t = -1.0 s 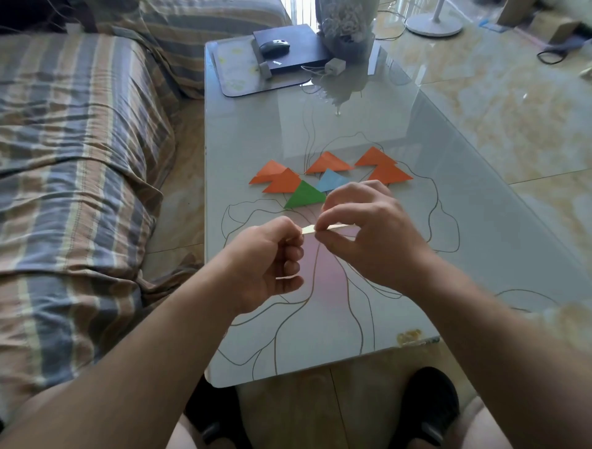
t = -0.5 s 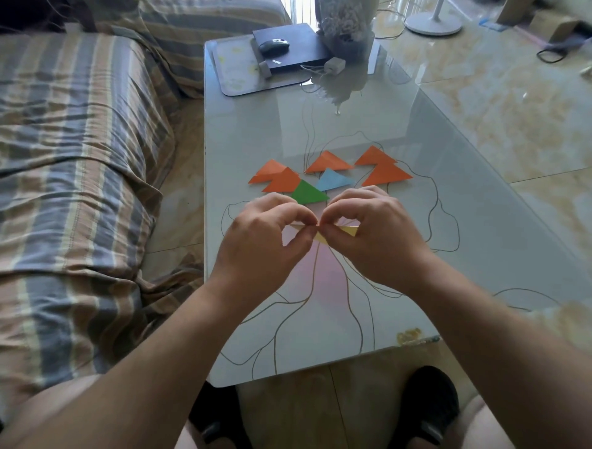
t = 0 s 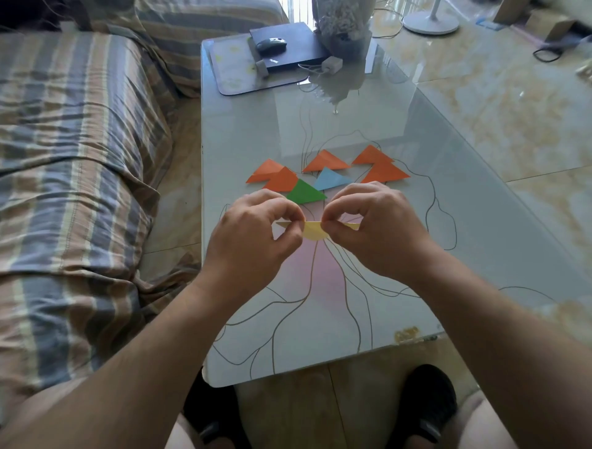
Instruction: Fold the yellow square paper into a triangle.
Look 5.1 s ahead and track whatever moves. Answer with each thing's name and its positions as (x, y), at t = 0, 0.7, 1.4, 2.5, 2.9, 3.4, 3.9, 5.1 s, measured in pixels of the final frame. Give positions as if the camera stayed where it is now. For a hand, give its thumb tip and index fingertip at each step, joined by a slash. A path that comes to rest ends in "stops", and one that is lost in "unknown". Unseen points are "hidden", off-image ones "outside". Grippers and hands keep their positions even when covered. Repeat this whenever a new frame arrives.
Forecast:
yellow folded paper: (315, 230) (307, 222) (319, 238) (315, 232) (325, 216) (331, 196) (324, 200) (348, 193)
left hand: (298, 219)/(302, 221) (283, 211)/(285, 215) (306, 226)/(306, 229) (287, 225)/(280, 230) (290, 209)/(287, 205) (306, 211)/(290, 193) (298, 217)/(298, 226) (337, 216)/(337, 212)
right hand: (324, 221)/(323, 225) (340, 217)/(341, 221) (324, 231)/(326, 237) (339, 220)/(352, 220) (350, 199)/(350, 202) (354, 203)/(357, 198) (356, 205)/(352, 198) (370, 192)/(370, 192)

